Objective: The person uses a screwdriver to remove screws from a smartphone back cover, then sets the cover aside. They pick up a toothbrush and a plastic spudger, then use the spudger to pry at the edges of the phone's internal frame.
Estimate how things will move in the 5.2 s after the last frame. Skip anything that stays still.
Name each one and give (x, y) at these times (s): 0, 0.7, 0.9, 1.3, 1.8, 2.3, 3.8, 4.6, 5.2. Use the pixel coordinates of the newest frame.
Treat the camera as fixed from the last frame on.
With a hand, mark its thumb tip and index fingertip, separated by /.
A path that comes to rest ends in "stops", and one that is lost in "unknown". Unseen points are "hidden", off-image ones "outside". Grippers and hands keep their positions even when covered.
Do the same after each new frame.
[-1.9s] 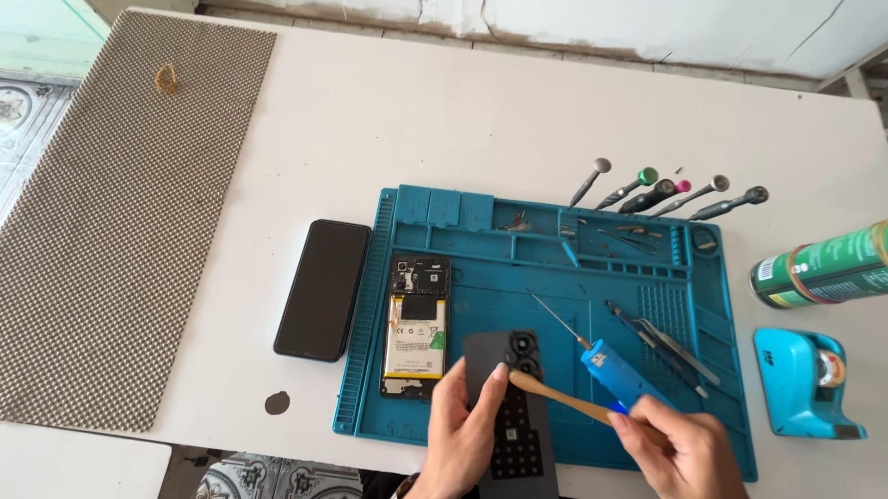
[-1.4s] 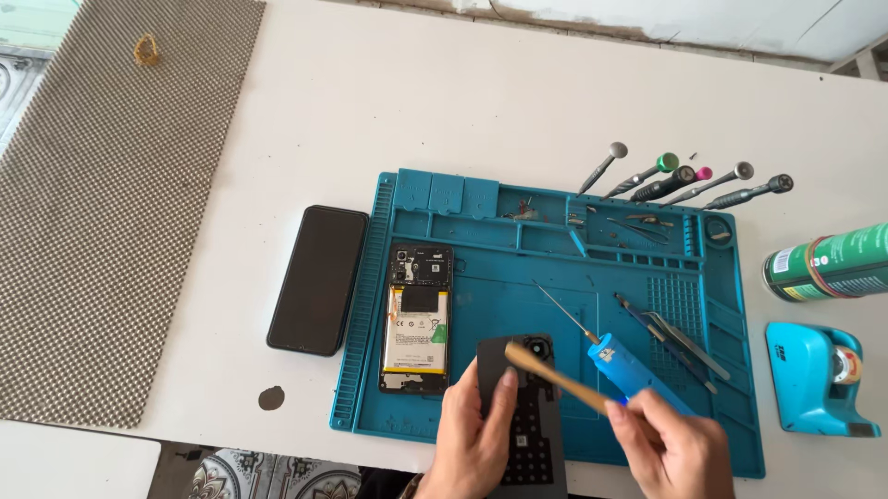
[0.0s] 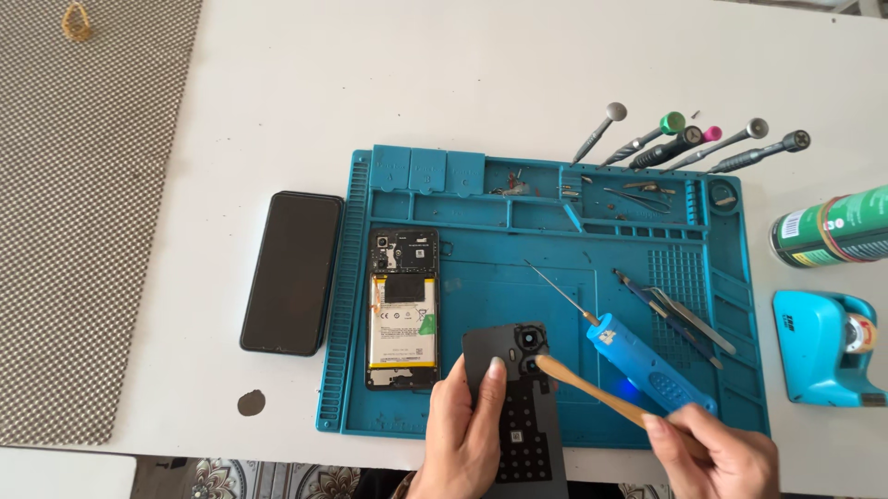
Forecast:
dark gray phone back cover: (516, 414) (523, 419) (520, 423) (527, 427) (526, 423) (523, 426) (488, 406) (491, 410) (494, 414)
bamboo toothbrush: (620, 406) (597, 381) (605, 401) (608, 392) (566, 392) (608, 403) (628, 303) stops
blue electric screwdriver tool: (635, 360) (635, 360) (635, 360) (635, 360) (635, 360) (635, 360) (607, 435) (623, 440) (628, 443)
left hand: (499, 361)/(519, 362) (508, 373)/(528, 362) (506, 375)/(515, 357) (513, 385)/(521, 374) (509, 388)/(488, 356) (510, 391)/(516, 365) (487, 360)/(480, 342) (495, 363)/(497, 351) (503, 368)/(501, 360)
right hand: (656, 415)/(661, 431) (631, 396)/(640, 419) (636, 409)/(644, 432) (633, 408)/(637, 431) (608, 408)/(614, 430) (651, 420)/(658, 437) (609, 444)/(585, 378) (619, 442)/(596, 379) (622, 448)/(604, 386)

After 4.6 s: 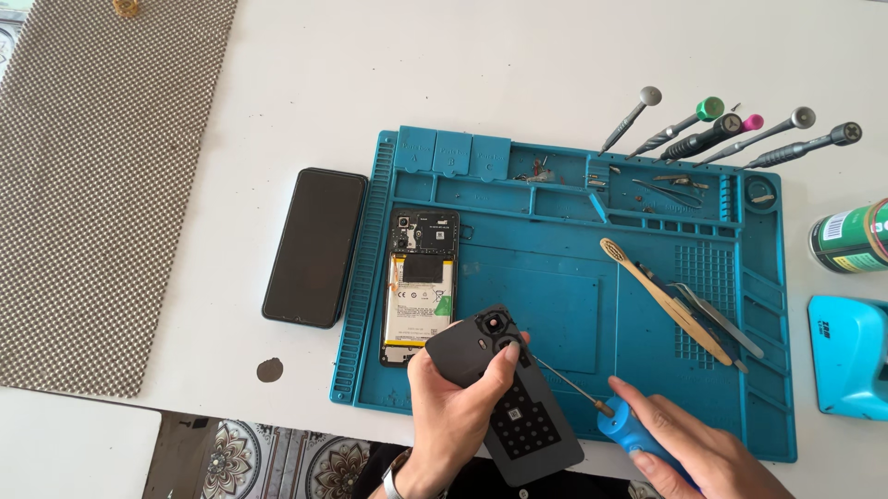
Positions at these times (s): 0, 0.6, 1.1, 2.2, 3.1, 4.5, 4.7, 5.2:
dark gray phone back cover: (508, 396) (510, 401) (510, 398) (512, 396) (511, 403) (507, 412) stops
left hand: (515, 350)/(518, 338) (524, 356)/(521, 348) (526, 355)/(522, 347) (527, 354)/(527, 349) (530, 361)/(529, 355) (537, 371)/(528, 368) stops
right hand: (638, 442)/(619, 376) (641, 448)/(627, 384) (646, 453)/(635, 386) (640, 454)/(632, 385) (639, 449)/(633, 383) (634, 450)/(623, 384) stops

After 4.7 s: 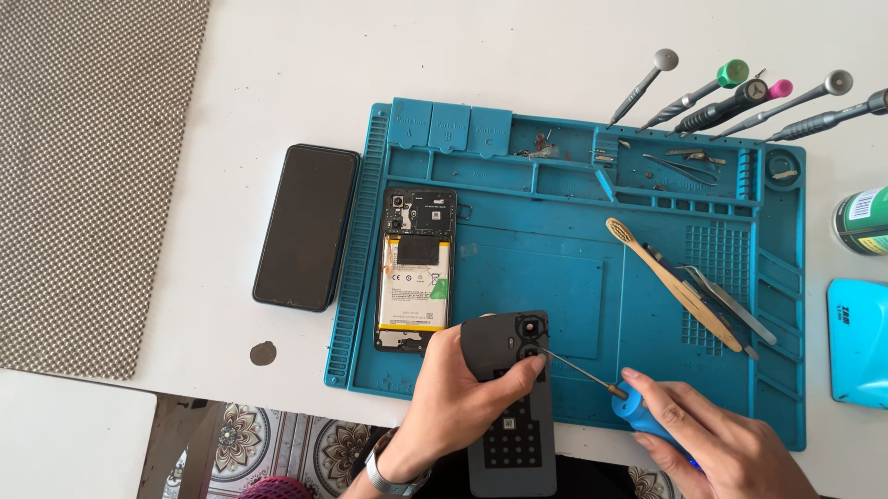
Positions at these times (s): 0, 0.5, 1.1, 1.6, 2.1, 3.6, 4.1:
dark gray phone back cover: (508, 403) (511, 405) (511, 404) (497, 410) (488, 410) (515, 396) (517, 397)
left hand: (538, 364)/(533, 358) (543, 366)/(534, 357) (542, 364)/(533, 358) (533, 378)/(522, 371) (526, 380)/(513, 377) (541, 354)/(531, 346) (542, 353)/(534, 345)

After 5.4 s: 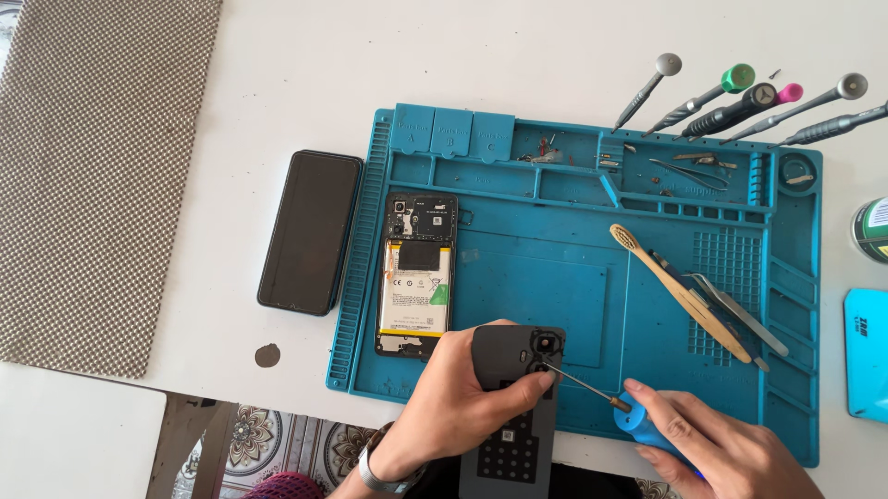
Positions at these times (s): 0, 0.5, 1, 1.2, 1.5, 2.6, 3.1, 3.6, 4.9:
dark gray phone back cover: (511, 416) (519, 415) (524, 413) (529, 410) (533, 407) (546, 396) (564, 392) (568, 385) (564, 379)
left hand: (547, 383)/(532, 380) (557, 382)/(549, 376) (560, 381)/(549, 373) (564, 376)/(550, 371) (565, 375)/(551, 367) (567, 372)/(576, 356) (578, 367)/(591, 358) (580, 362)/(593, 346) (570, 365)/(584, 333)
right hand: (647, 451)/(637, 384) (647, 450)/(639, 380) (647, 449)/(641, 377) (648, 448)/(642, 376) (650, 447)/(644, 376) (646, 443)/(642, 369) (653, 445)/(651, 378) stops

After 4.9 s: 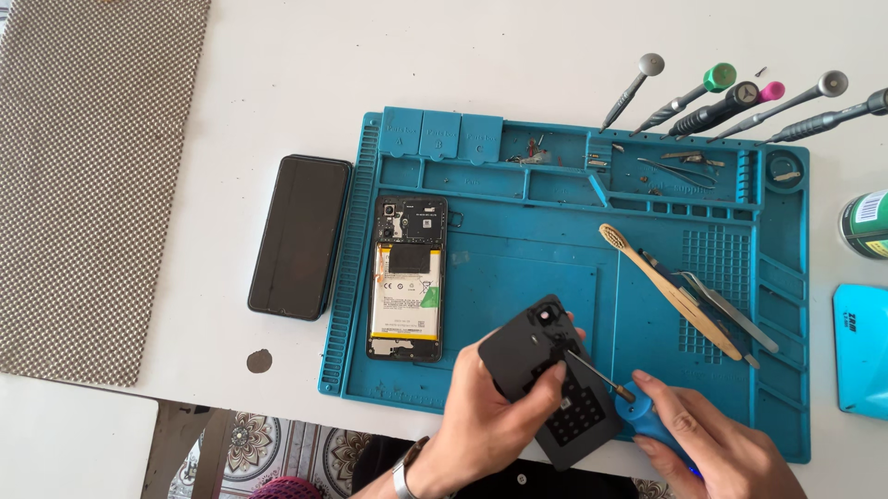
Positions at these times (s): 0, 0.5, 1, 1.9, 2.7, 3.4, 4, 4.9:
dark gray phone back cover: (552, 381) (541, 362) (548, 366) (537, 366) (544, 386) (538, 388) (527, 380) (523, 382)
left hand: (558, 367)/(571, 334) (545, 352)/(553, 311) (556, 354)/(566, 317) (552, 343)/(557, 320) (560, 357)/(566, 341) (548, 338)/(554, 323) (534, 333)/(542, 319) (535, 332)/(543, 323)

